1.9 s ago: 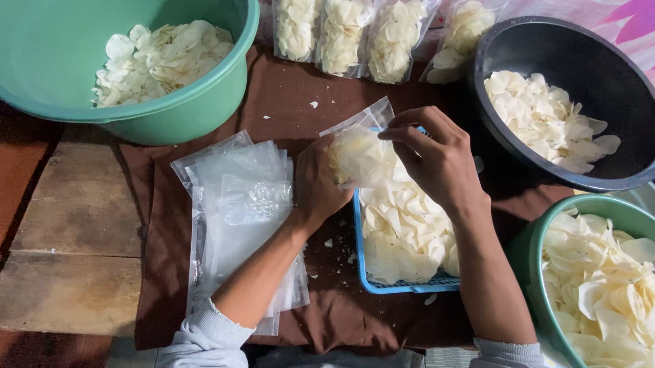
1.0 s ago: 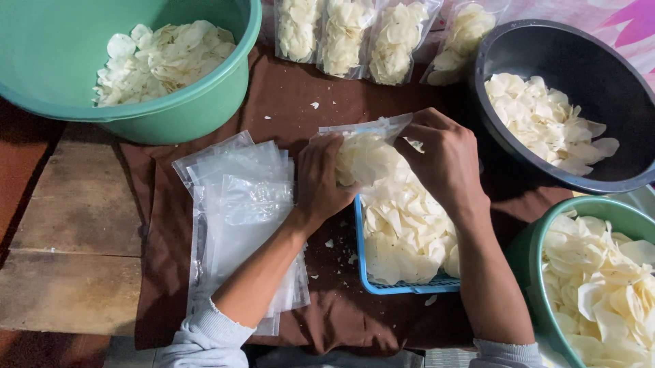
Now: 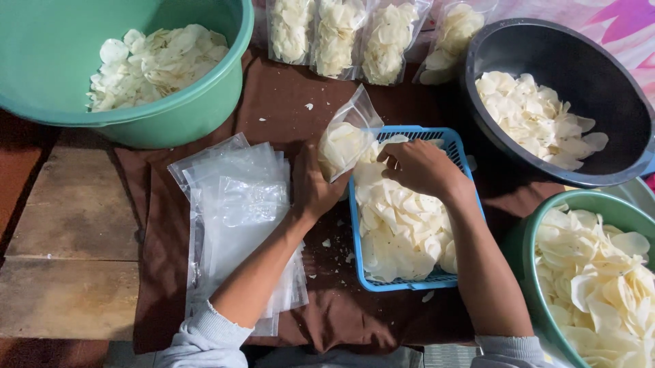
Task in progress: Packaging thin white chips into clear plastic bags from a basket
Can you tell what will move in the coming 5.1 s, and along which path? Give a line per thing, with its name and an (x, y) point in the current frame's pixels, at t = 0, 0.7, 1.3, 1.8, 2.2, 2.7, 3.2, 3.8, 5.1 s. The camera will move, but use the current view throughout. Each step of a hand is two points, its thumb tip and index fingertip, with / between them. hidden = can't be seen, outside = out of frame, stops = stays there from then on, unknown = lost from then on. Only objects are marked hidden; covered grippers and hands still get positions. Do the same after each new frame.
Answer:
clear plastic bag filled with chips: (347, 141) (353, 149) (358, 152) (358, 153) (358, 153) (350, 150) (350, 145) (350, 145) (354, 149)
right hand: (389, 172)/(388, 167) (394, 121)/(389, 122) (386, 134)/(390, 140) (377, 147)/(381, 143) (376, 146)/(380, 141) (373, 135)/(365, 130) (409, 144)/(413, 140) (404, 175)/(408, 169) (396, 131)/(402, 128)

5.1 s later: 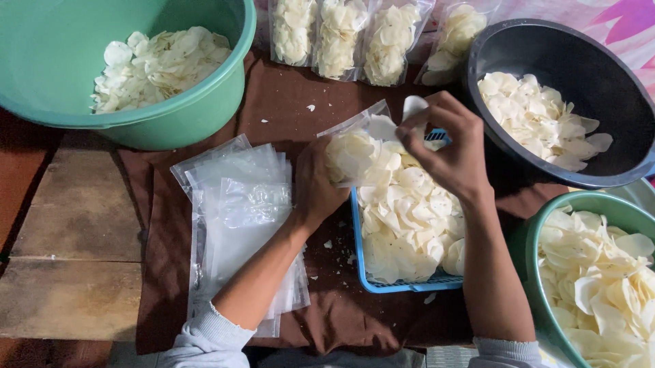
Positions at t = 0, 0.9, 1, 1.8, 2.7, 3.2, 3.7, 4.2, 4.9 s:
thin white chip: hidden hidden hidden (404, 136) (385, 146) (376, 151) (363, 166) (364, 164) (362, 159)
right hand: (398, 132)/(404, 129) (387, 141)/(392, 136) (391, 131)/(390, 128) (411, 109)/(415, 108) (397, 137)/(391, 130) (394, 152)/(390, 133) (385, 157)/(378, 151) (404, 149)/(387, 156) (393, 170)/(397, 172)

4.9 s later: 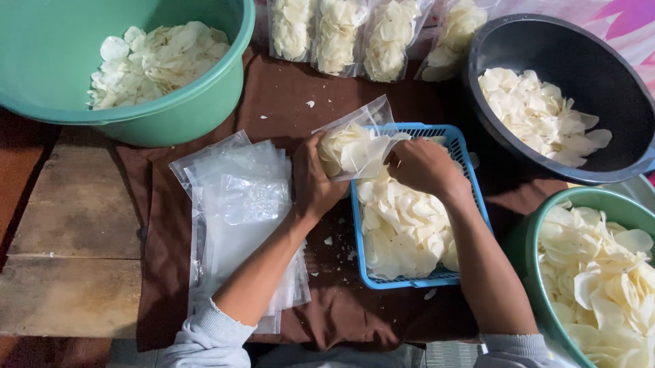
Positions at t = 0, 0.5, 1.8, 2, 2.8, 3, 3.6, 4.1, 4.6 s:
thin white chip: hidden (404, 115) (358, 163) (356, 166) hidden hidden hidden hidden hidden
right hand: (394, 166)/(398, 169) (422, 124)/(415, 114) (372, 155)/(371, 151) (370, 160)/(368, 159) (390, 174)/(384, 158) (387, 172)/(389, 167) (395, 133)/(394, 128) (388, 137)/(389, 144) (381, 140)/(390, 150)

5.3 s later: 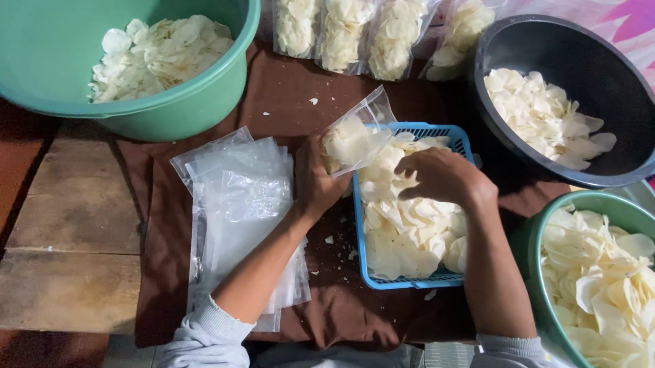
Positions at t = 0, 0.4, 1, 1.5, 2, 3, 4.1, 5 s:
clear plastic bag filled with chips: (355, 138) (357, 141) (362, 146) (365, 153) (363, 151) (359, 145) (367, 148) (356, 135)
thin white chip: hidden (432, 147) (384, 132) hidden hidden hidden hidden hidden
left hand: (356, 160)/(331, 135) (358, 168)/(334, 136) (353, 173)/(335, 137) (354, 174)/(341, 135) (359, 173)/(340, 134) (362, 167)/(335, 134) (361, 169)/(339, 132) (351, 156)/(328, 126)
right hand: (403, 190)/(403, 175) (419, 152)/(411, 138) (402, 127)/(399, 131) (392, 134)/(397, 149) (390, 142)/(384, 145) (389, 174)/(395, 168) (409, 135)/(409, 128) (395, 135)/(380, 123)

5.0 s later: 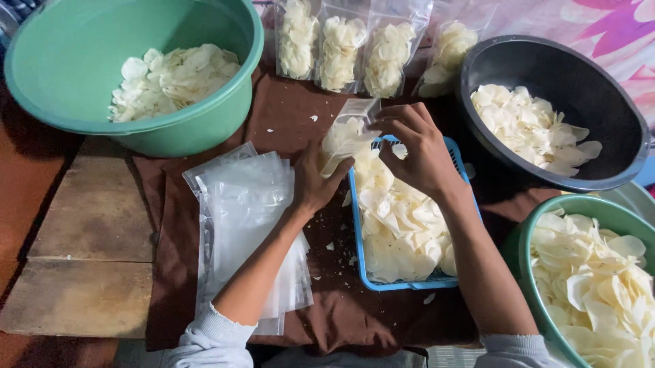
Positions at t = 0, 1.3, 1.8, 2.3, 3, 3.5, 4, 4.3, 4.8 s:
clear plastic bag filled with chips: (348, 136) hidden (438, 68) stops
empty clear plastic bag: hidden hidden hidden hidden hidden hidden (273, 207) (291, 176) (294, 157)
stack of empty clear plastic bags: (249, 230) (249, 230) (249, 230) (249, 230) (249, 230) (249, 230) (277, 223) (292, 190) (284, 195)
left hand: (349, 160)/(327, 133) (345, 155)/(309, 125) (339, 157)/(314, 130) (304, 147)/(317, 169) (263, 111)/(272, 152) (238, 113)/(245, 128) (259, 202)/(238, 212) (281, 166)/(255, 163) (278, 152)/(261, 136)

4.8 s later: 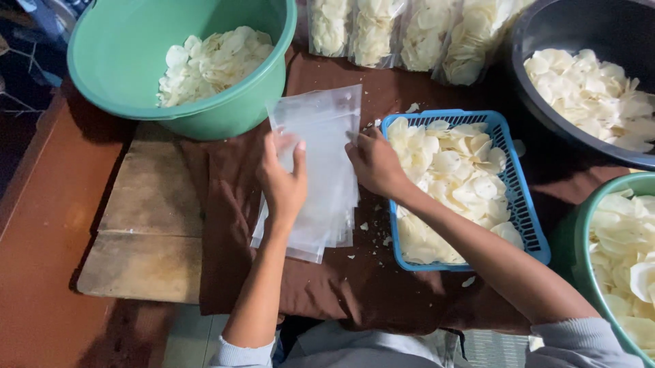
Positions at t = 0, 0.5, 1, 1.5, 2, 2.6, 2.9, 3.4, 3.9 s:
empty clear plastic bag: (319, 148) (351, 114) (369, 87) (363, 90) (368, 87) (412, 116) (393, 125) (396, 133) (402, 210)
stack of empty clear plastic bags: (310, 189) (307, 170) stops
left hand: (303, 144)/(286, 129) (346, 103)/(331, 70) (366, 127)/(360, 113) (361, 122)/(364, 138) (394, 140)/(394, 143) (428, 178)/(419, 192) (404, 188)/(407, 106) (392, 135)/(363, 95) (348, 251)/(420, 197)
right hand: (347, 149)/(347, 134) (399, 120)/(400, 117) (379, 134)/(385, 134) (393, 128)/(390, 117) (404, 107)/(390, 87) (369, 82)/(376, 60) (355, 111)/(349, 91) (391, 132)/(380, 130) (447, 201)/(420, 209)

